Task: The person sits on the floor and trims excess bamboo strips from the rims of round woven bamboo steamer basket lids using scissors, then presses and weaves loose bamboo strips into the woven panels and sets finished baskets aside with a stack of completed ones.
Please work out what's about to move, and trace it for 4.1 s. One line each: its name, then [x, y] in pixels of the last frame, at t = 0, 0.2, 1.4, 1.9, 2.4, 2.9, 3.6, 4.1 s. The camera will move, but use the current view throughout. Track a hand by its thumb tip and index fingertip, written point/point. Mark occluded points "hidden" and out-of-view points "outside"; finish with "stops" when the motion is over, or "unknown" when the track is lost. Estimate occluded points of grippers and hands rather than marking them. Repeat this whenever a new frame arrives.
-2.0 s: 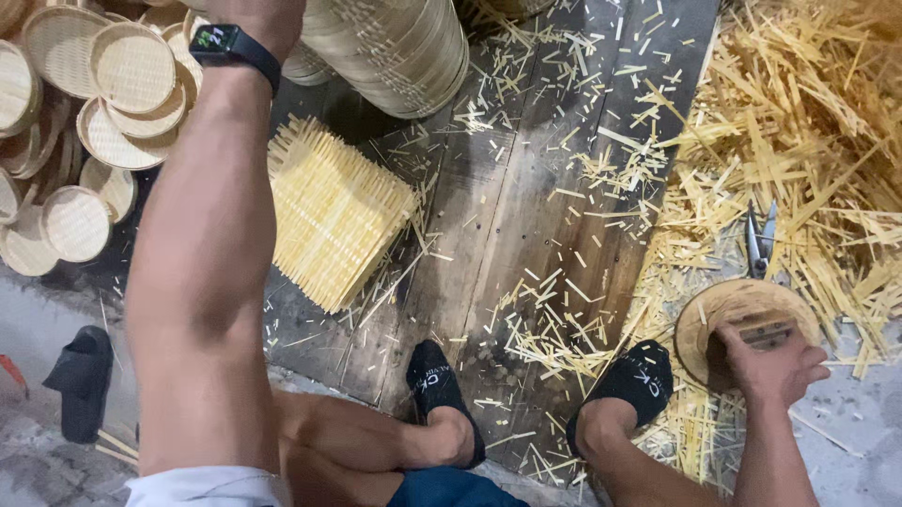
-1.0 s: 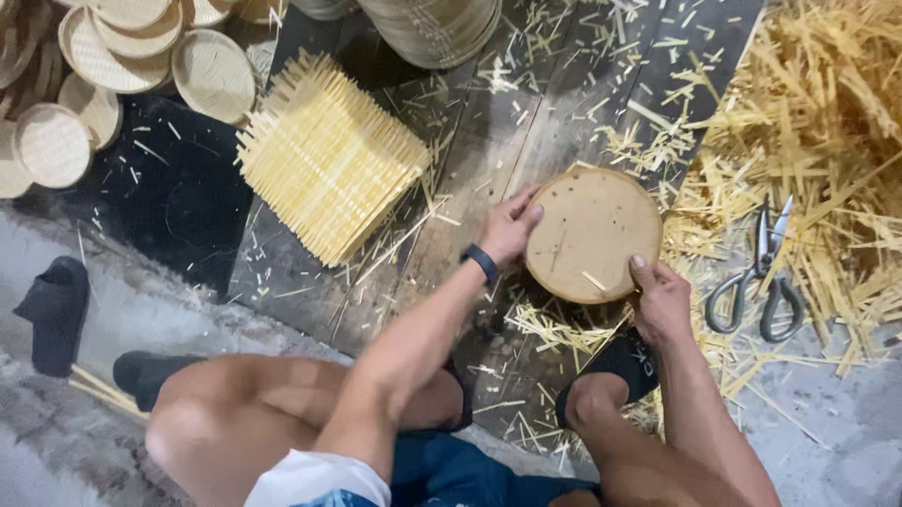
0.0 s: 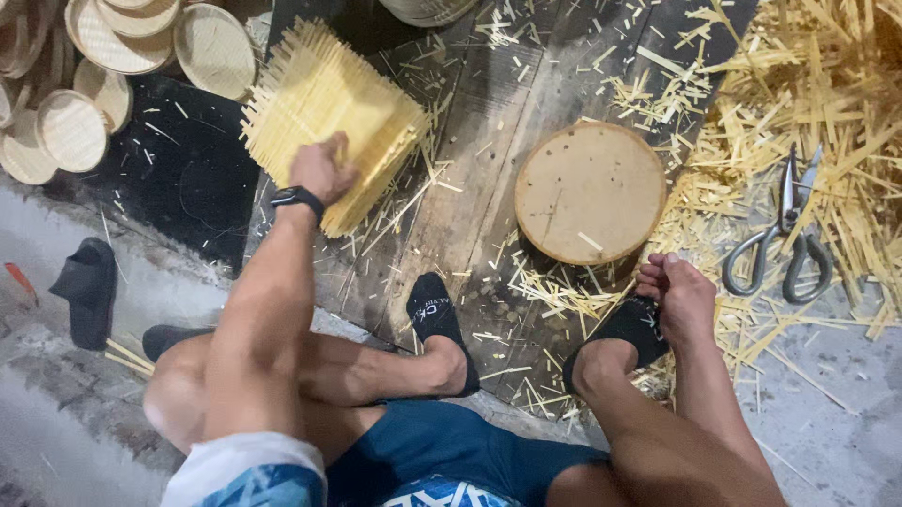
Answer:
woven bamboo mat: [333, 120] [386, 113] [595, 232] [606, 224] stops
bunch of bamboo hoops: hidden hidden outside outside outside [888, 427] [869, 392] [869, 392]
thin bamboo hoop: hidden hidden hidden hidden hidden hidden outside [823, 269]
left hand: [345, 157]/[338, 131] [407, 138]/[407, 152] [474, 195]/[462, 177] [386, 169]/[359, 144] [393, 186]/[372, 162] [414, 199]/[403, 177] [460, 172]/[449, 148] [644, 193]/[673, 201]
right hand: [671, 255]/[651, 259] [700, 251]/[670, 251] [859, 358]/outside outside outside [779, 411]/[791, 404] [861, 466]/[856, 472] outside

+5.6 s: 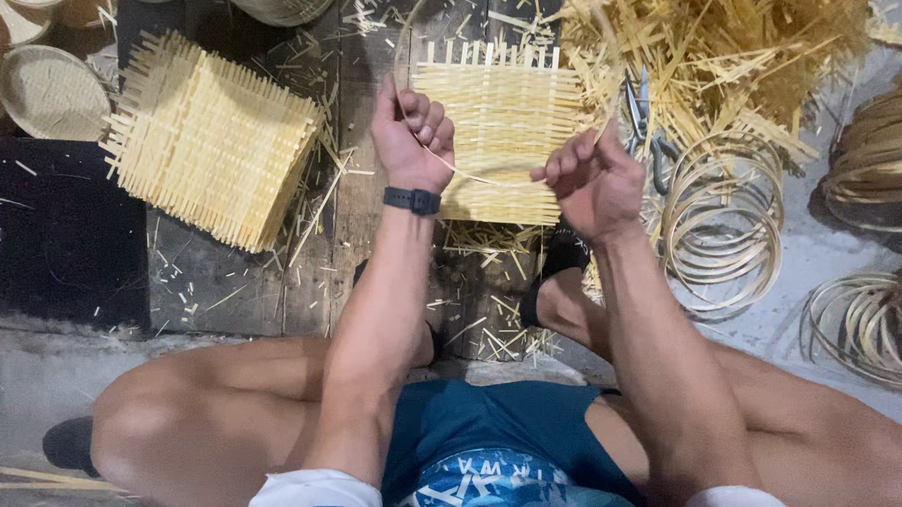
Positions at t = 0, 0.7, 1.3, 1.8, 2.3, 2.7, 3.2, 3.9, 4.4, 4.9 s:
round wooden mold with handle: hidden hidden hidden hidden hidden hidden hidden [509, 106] [485, 161] [496, 153]
woven bamboo mat: [496, 134] [496, 134] [496, 134] [496, 134] [496, 134] [496, 134] [491, 157] [537, 125] [493, 155] [503, 144]
thin bamboo hoop: [507, 77] [486, 150] [487, 153] [489, 157] [499, 151] [501, 155] [490, 169] [522, 127] [480, 166] [494, 155]
large metal scissors: [644, 134] [644, 134] [644, 134] [644, 134] [644, 134] [644, 134] [644, 134] [644, 134] [630, 162] [591, 220]
left hand: [381, 81]/[407, 103] [419, 149]/[413, 143] [419, 149]/[412, 146] [423, 159]/[416, 155] [488, 97]/[479, 98] [492, 88]/[490, 87] [492, 97]/[482, 116] [497, 153]/[494, 138] [517, 191]/[457, 127] [524, 181]/[481, 113]
right hand: [619, 119]/[584, 148] [553, 150]/[559, 144] [554, 151]/[562, 145] [553, 154]/[558, 151] [444, 229]/[457, 167] [453, 224]/[456, 174] [518, 107]/[514, 116] [665, 194]/[669, 195] [616, 203]/[636, 189] [578, 237]/[593, 238]

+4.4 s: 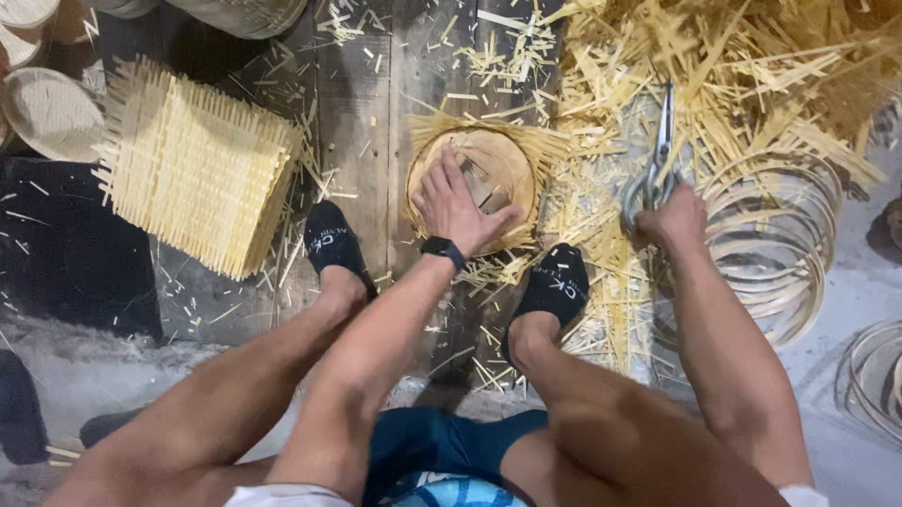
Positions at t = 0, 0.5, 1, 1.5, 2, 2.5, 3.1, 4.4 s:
round wooden mold with handle: [479, 180] [492, 171] [503, 186] [503, 195] [495, 194] [495, 204] [498, 198] [482, 202]
woven bamboo mat: [482, 180] [493, 168] [502, 184] [500, 193] [493, 194] [493, 205] [495, 198] [481, 201]
thin bamboo hoop: [474, 186] [489, 173] [501, 188] [498, 194] [492, 196] [492, 205] [495, 199] [481, 202]
large metal scissors: [658, 169] [598, 247] [578, 187] [594, 176] [583, 164] [564, 162] [607, 177] [570, 166]
left hand: [515, 213]/[447, 142] [524, 200]/[473, 128] [529, 218]/[487, 142] [516, 236]/[507, 151] [522, 229]/[506, 154] [494, 237]/[533, 185] [528, 228]/[507, 167] [519, 225]/[471, 163]
right hand: [640, 214]/[666, 198] [586, 262]/[605, 260] [589, 213]/[620, 209] [609, 196]/[633, 179] [603, 183]/[633, 173] [594, 175]/[621, 178] [599, 205]/[652, 187] [582, 187]/[621, 165]

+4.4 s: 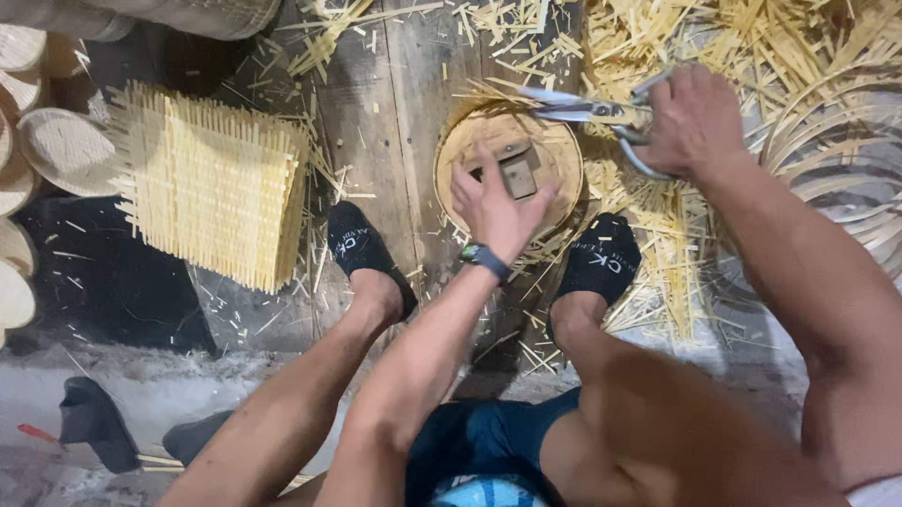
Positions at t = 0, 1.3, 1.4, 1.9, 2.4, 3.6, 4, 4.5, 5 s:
round wooden mold with handle: [509, 172] [521, 181] [520, 179] [524, 189] [529, 192] [524, 164] [546, 153] [621, 160] [678, 191]
woven bamboo mat: [507, 173] [516, 183] [516, 181] [516, 193] [520, 196] [525, 160] [532, 133] [472, 144] [470, 178]
thin bamboo hoop: [507, 172] [516, 181] [516, 180] [517, 190] [521, 193] [525, 160] [532, 133] [472, 144] [470, 178]
large metal scissors: [606, 113] [579, 115] [589, 114] [688, 87] stops
left hand: [554, 191]/[491, 129] [504, 230]/[560, 173] [502, 231]/[559, 174] [532, 110]/[521, 106] [533, 110]/[523, 101] [484, 206]/[489, 204] [491, 200]/[498, 148] [396, 127]/[409, 127] [397, 116]/[425, 122]
right hand: [622, 135]/[668, 101] [620, 124]/[650, 110] [631, 123]/[659, 115] [612, 170]/[638, 139] [576, 170]/[588, 166] [577, 193]/[579, 201] [570, 152]/[544, 138] [673, 145]/[633, 121] [683, 174]/[738, 151]

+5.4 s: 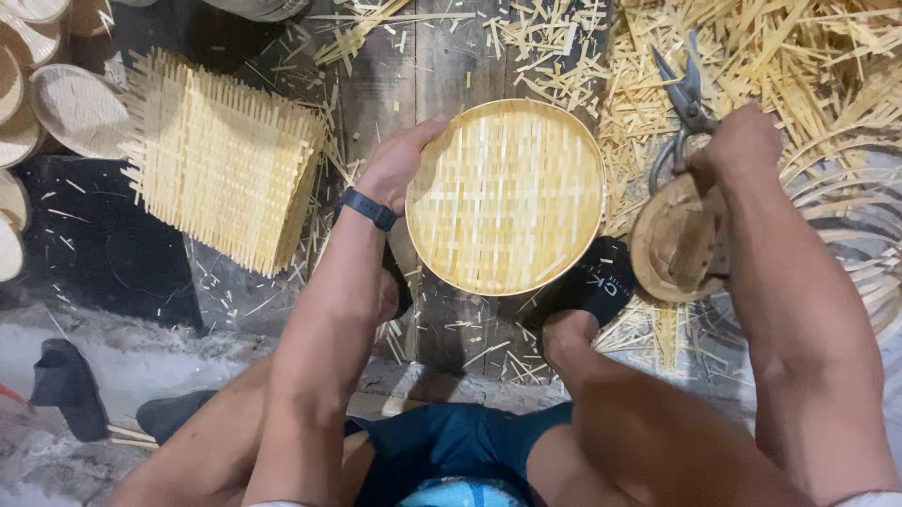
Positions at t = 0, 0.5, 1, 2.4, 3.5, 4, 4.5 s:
woven bamboo mat: [505, 196] [508, 211] [506, 254] [499, 193] hidden hidden hidden
thin bamboo hoop: [505, 196] [508, 211] [506, 254] [499, 193] hidden hidden hidden
large metal scissors: [693, 120] [751, 110] [662, 180] [725, 102] [708, 81] stops
left hand: [441, 119]/[466, 131] [451, 128]/[469, 138] [480, 114]/[496, 155] [467, 120]/[473, 119] unknown
right hand: [682, 172]/[729, 154] [744, 142]/[772, 117] [653, 217]/[697, 187] [688, 145]/[757, 142] [562, 227]/[569, 229] [563, 228]/[568, 227] [658, 240]/[744, 199]

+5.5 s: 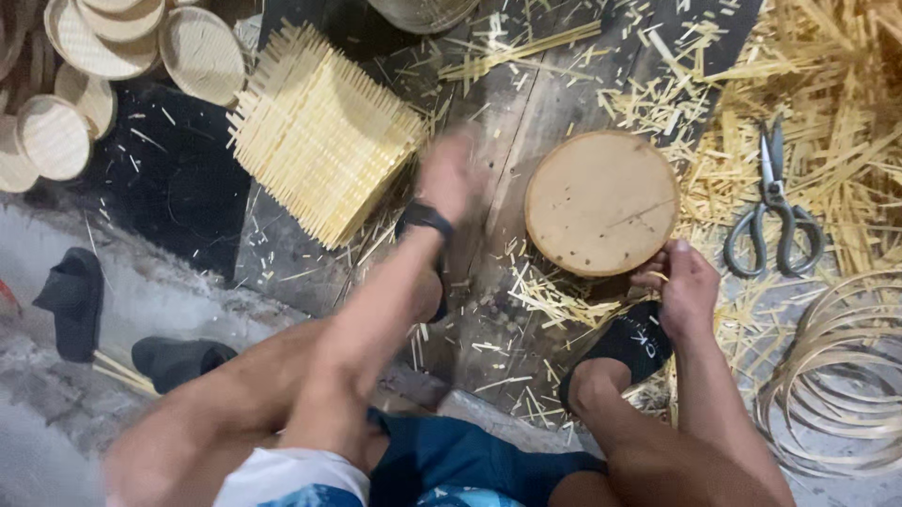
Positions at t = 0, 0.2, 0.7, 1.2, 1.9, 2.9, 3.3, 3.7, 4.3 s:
woven bamboo mat: [324, 132] [324, 117] [537, 166] [617, 206] [617, 217] stops
thin bamboo hoop: hidden hidden hidden hidden [840, 439] [812, 460] [678, 352] [694, 197] [642, 246]
left hand: [480, 164]/[472, 136] [380, 182]/[356, 156] [514, 236]/[526, 219] [522, 200]/[509, 185] [453, 180]/[433, 155] [727, 316]/[750, 313] [666, 164]/[668, 231] [538, 109]/[579, 121] [566, 123]/[566, 166]
right hand: [679, 244]/[652, 248] [678, 268]/[656, 272] [722, 249]/[680, 246] [664, 254]/[672, 250] [766, 424]/[782, 432] [842, 399]/outside [733, 327]/[776, 326] [786, 276]/[832, 265] [817, 202]/[762, 237]

